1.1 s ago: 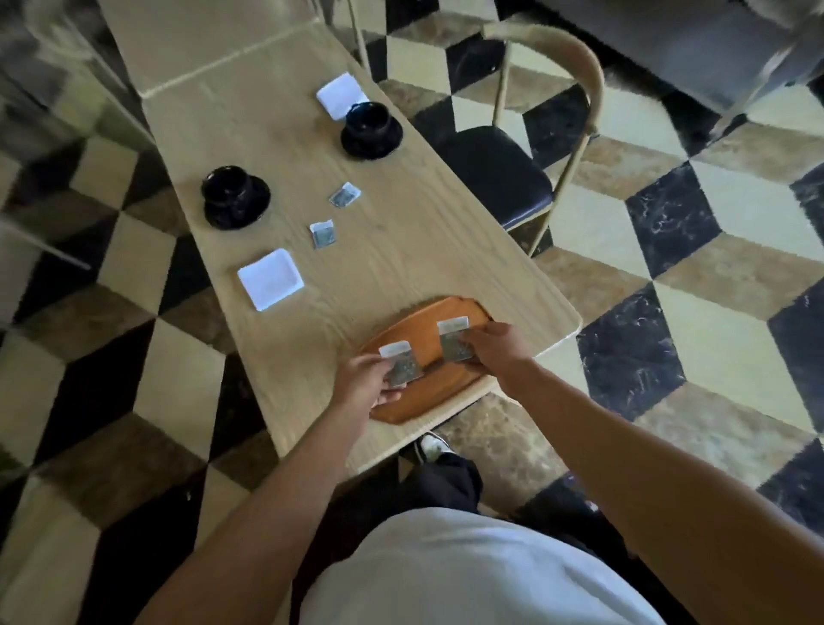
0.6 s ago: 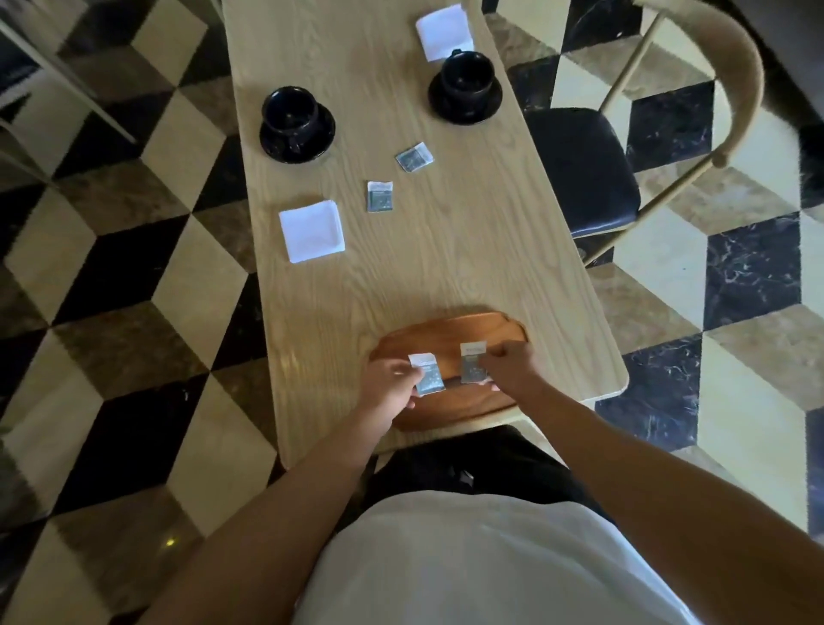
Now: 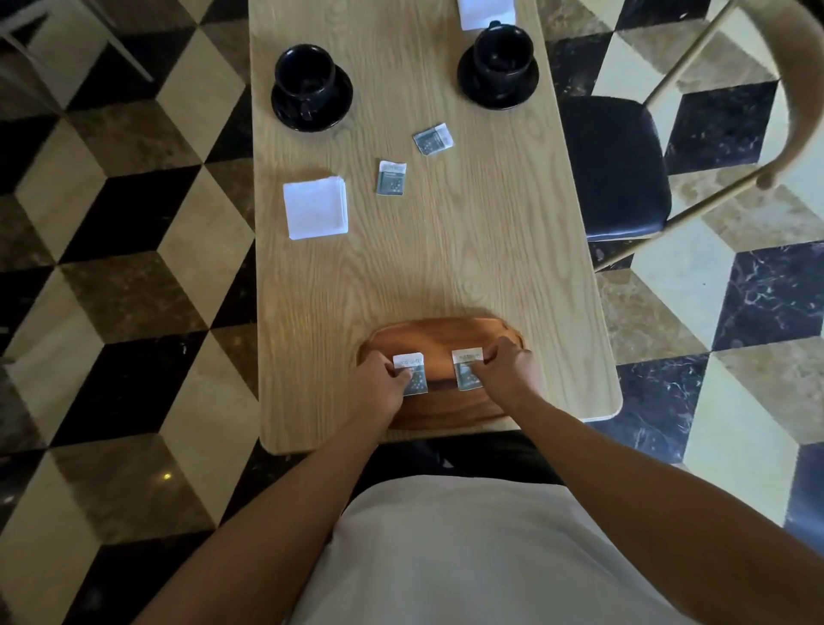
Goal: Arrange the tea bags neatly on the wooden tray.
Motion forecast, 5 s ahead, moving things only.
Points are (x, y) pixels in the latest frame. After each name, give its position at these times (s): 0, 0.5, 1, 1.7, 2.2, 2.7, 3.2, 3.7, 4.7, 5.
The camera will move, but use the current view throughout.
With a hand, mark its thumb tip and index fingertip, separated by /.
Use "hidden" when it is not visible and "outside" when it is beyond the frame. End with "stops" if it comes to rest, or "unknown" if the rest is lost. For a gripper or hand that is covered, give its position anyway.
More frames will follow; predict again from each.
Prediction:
green and white tea bag: (391, 178) (391, 178) (391, 178) (393, 177) (400, 180) (399, 250) (402, 353) (410, 374) (417, 370) (416, 368)
green and white tea bag: (433, 139) (433, 139) (433, 139) (434, 138) (425, 148) (433, 245) (466, 349) (469, 370) (462, 366) (461, 365)
left hand: (407, 369)/(391, 369) (424, 385)/(425, 357) (410, 308)/(408, 283) (395, 180)/(374, 179) (398, 191)/(388, 175) (392, 252)/(394, 249) (393, 351)/(394, 351) (403, 369)/(400, 369) (424, 381)/(423, 368) (426, 379)/(426, 362)
right hand: (475, 365)/(484, 359) (459, 377)/(461, 354) (459, 302)/(456, 288) (443, 144)/(463, 139) (432, 152)/(439, 139) (439, 246)/(440, 242) (472, 347)/(478, 347) (471, 363)/(481, 367) (457, 371)/(460, 362) (456, 370)/(459, 360)

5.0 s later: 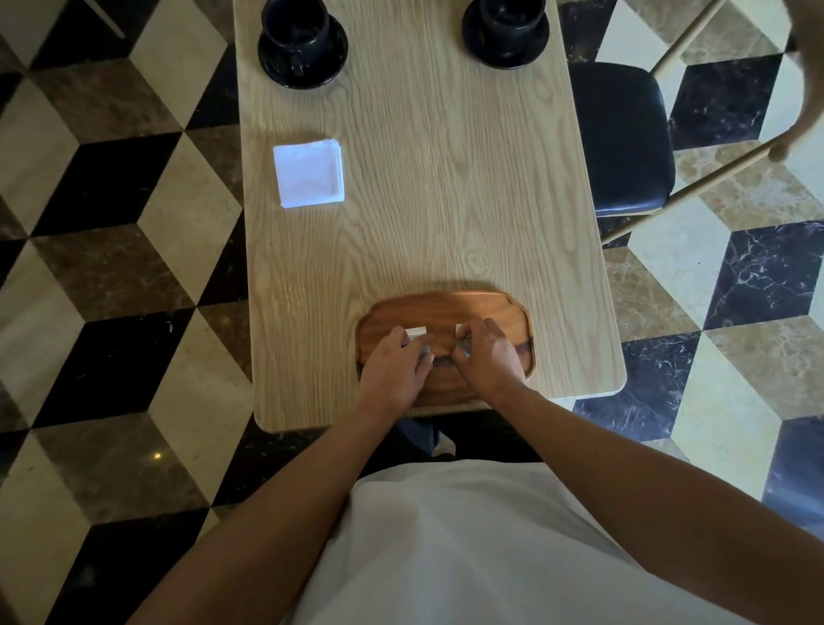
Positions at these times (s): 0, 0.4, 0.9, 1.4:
left hand: (428, 354)/(427, 337) (427, 355)/(404, 320) (429, 374)/(395, 316) (434, 343)/(405, 315)
right hand: (459, 345)/(462, 334) (457, 342)/(485, 308) (453, 364)/(483, 298) (473, 343)/(493, 300)

